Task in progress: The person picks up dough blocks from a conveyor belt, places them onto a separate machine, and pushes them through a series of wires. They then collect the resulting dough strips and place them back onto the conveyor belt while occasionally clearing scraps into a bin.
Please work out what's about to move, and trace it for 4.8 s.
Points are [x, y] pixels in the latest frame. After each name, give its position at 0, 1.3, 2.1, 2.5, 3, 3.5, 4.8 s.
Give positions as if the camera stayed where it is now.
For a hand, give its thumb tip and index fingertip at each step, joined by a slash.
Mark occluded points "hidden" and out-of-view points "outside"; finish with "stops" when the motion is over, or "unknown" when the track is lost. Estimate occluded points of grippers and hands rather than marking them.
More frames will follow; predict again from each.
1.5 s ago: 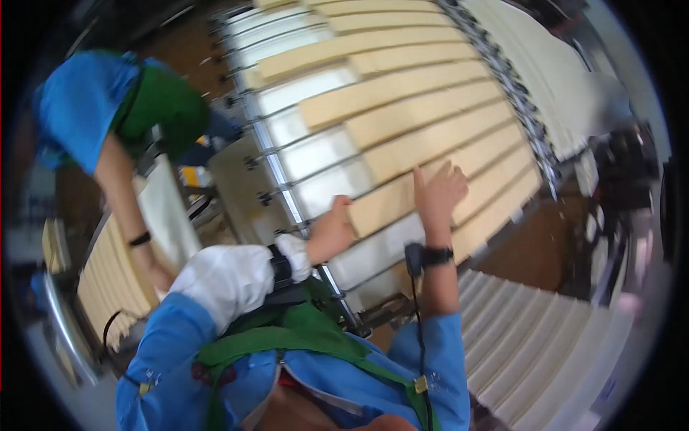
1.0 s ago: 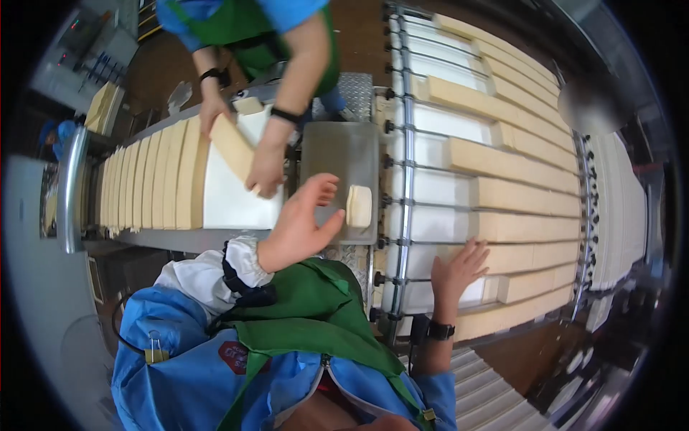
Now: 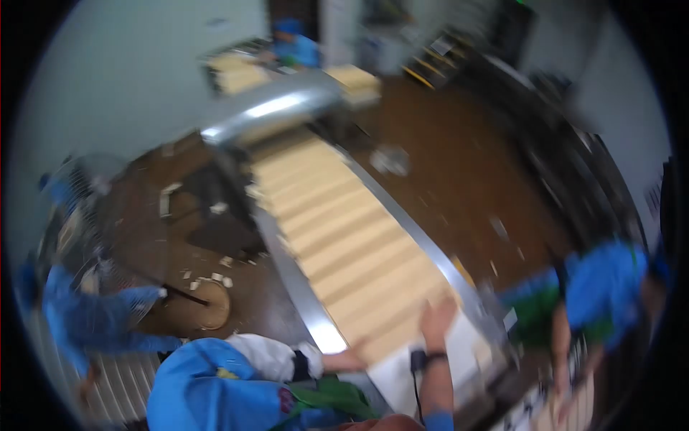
long dough block: [402, 328] outside outside outside outside hidden hidden
left hand: [365, 367]/[365, 338] outside/[457, 423] outside outside outside outside/[427, 425] [368, 393]/[367, 369]
right hand: [423, 306]/[445, 294] outside outside unknown

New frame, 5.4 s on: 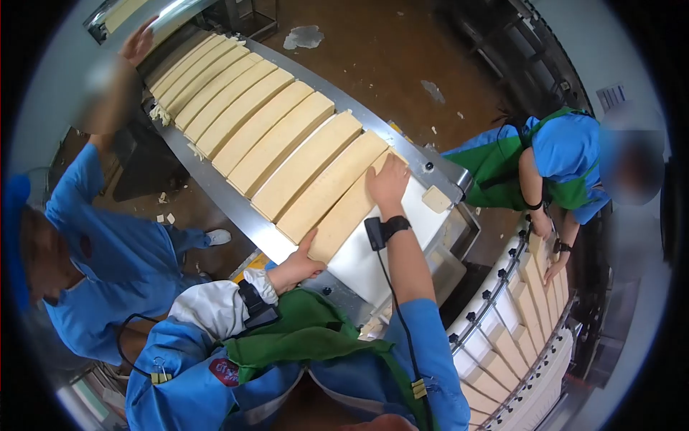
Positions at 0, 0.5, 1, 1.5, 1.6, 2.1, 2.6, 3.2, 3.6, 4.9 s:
long dough block: [350, 210] [396, 233] [442, 324] [465, 373] [465, 370] [470, 372] stops
short dough chunk: hidden hidden hidden hidden hidden [463, 367] [492, 368] [494, 364] [494, 362] hidden
left hand: [325, 267]/[314, 232] [338, 269]/[343, 226] [387, 299]/[408, 279] [447, 380]/[468, 359] [455, 382]/[473, 359] [457, 359]/[467, 342] [463, 353]/[481, 336] [444, 328]/[459, 305] [430, 332]/[441, 312] [340, 290]/[333, 254]
right hand: [370, 170]/[391, 156] [414, 215]/[434, 213] [447, 339]/[465, 328] [468, 387]/[485, 371] [474, 379]/[484, 370] [463, 372]/[466, 375] [485, 367]/[503, 370] [491, 362]/[506, 367] [461, 392]/[464, 391] [413, 272]/[423, 257]

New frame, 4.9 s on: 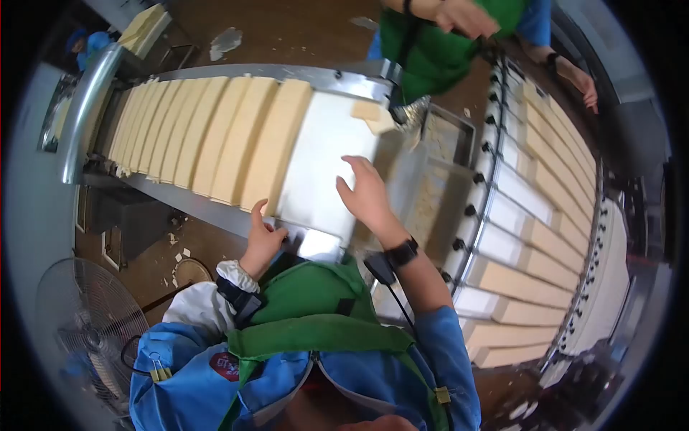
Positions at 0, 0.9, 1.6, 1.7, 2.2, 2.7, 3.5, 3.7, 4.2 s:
long dough block: [279, 145] [295, 153] [370, 217] [408, 248] [458, 301] [472, 306] [488, 308] stops
small dough scrap: hidden hidden hidden hidden hidden [444, 301] [425, 243] hidden hidden
short dough chunk: hidden hidden hidden hidden hidden [469, 317] [533, 265] [526, 256] [548, 244]
left hand: [286, 232]/[266, 200] [261, 207]/[257, 179] [314, 219]/[319, 189] [350, 245]/[364, 212] [445, 341]/[463, 306] [446, 308]/[456, 280] [402, 252]/[410, 215] [384, 247]/[390, 215] [318, 230]/[317, 205]
right hand: [340, 179]/[345, 158] [312, 108]/[333, 91] [409, 245]/[424, 221] [446, 278]/[467, 260] [487, 321]/[500, 300] [465, 324]/[474, 324] [523, 264]/[549, 263] [515, 253]/[537, 254] [521, 246]/[549, 253]

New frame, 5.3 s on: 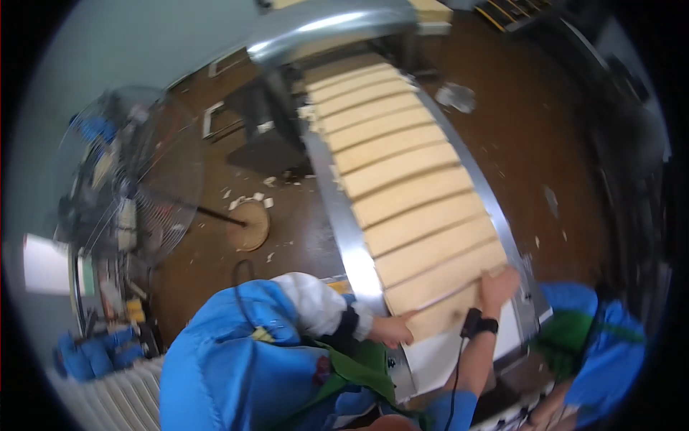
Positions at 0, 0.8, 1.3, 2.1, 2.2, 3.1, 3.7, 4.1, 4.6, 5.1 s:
long dough block: [450, 306] [443, 373] outside outside outside outside hidden hidden hidden hidden
long dough block: hidden hidden hidden [458, 332] [458, 332] [458, 332] [459, 308] [450, 302] [466, 345] [453, 408]
left hand: [412, 343]/[416, 312] [413, 350]/[437, 335] outside outside outside outside [401, 339]/[407, 302] [404, 338]/[411, 306] [411, 347]/[437, 321] [426, 372]/[449, 361]
right hand: [486, 273]/[507, 266] [447, 395]/[468, 390] outside outside outside outside [477, 289]/[497, 278] [482, 269]/[502, 264] [497, 339]/[511, 347] [446, 420]/[467, 415]

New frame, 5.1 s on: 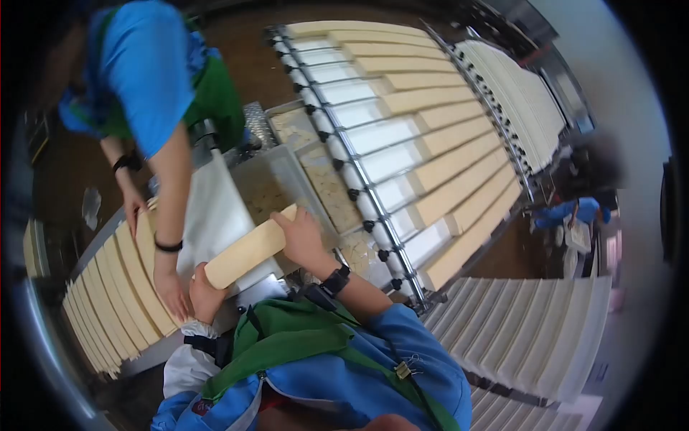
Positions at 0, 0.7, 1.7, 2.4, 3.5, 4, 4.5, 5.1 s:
long dough block: [251, 249] [386, 162] [421, 151] hidden hidden hidden hidden hidden
long dough block: hidden [162, 273] [162, 273] [162, 273] [156, 274] [199, 259] [298, 244] [425, 259]
left hand: [227, 283]/[209, 263] [371, 178]/[349, 145] [318, 186]/[302, 163] [248, 252]/[230, 242] [189, 315]/[179, 303] [203, 307]/[181, 284] [259, 282]/[243, 250] [415, 302]/[404, 273]
right hand: [289, 237]/[277, 213] [399, 152]/[413, 145] [394, 188]/[420, 161] [401, 178]/[424, 162] [137, 235]/[132, 210] [206, 232]/[227, 201] [339, 237]/[337, 212] [444, 250]/[436, 223]

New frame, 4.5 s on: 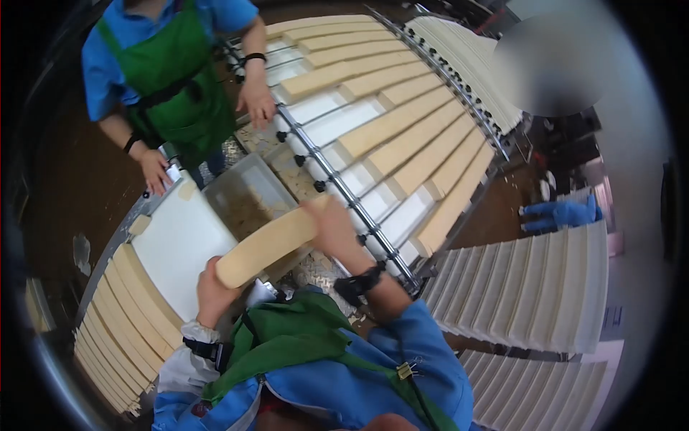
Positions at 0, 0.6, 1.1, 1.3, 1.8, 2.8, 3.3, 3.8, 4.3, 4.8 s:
long dough block: [270, 242] [403, 235] [414, 220] [412, 221] [433, 200] hidden hidden hidden hidden hidden
short dough chunk: hidden hidden [401, 238] [397, 243] [405, 210] hidden hidden hidden hidden hidden
small dough scrap: hidden hidden hidden [381, 255] [384, 240] hidden hidden hidden hidden hidden
left hand: [243, 287]/[223, 259] [398, 278]/[383, 252] [393, 249]/[375, 235] [383, 253]/[371, 239] [379, 241]/[379, 218] [235, 275]/[226, 268] [221, 293]/[217, 285] [208, 305]/[205, 297] [225, 299]/[220, 291] [231, 294]/[226, 286]
right hand: [310, 228]/[302, 204] [424, 223]/[409, 199] [407, 242]/[414, 234] [398, 251]/[410, 236] [406, 224]/[417, 194] [380, 196]/[406, 165] [347, 227]/[366, 198] [343, 230]/[358, 212] [356, 217]/[365, 202] [353, 220]/[361, 212]

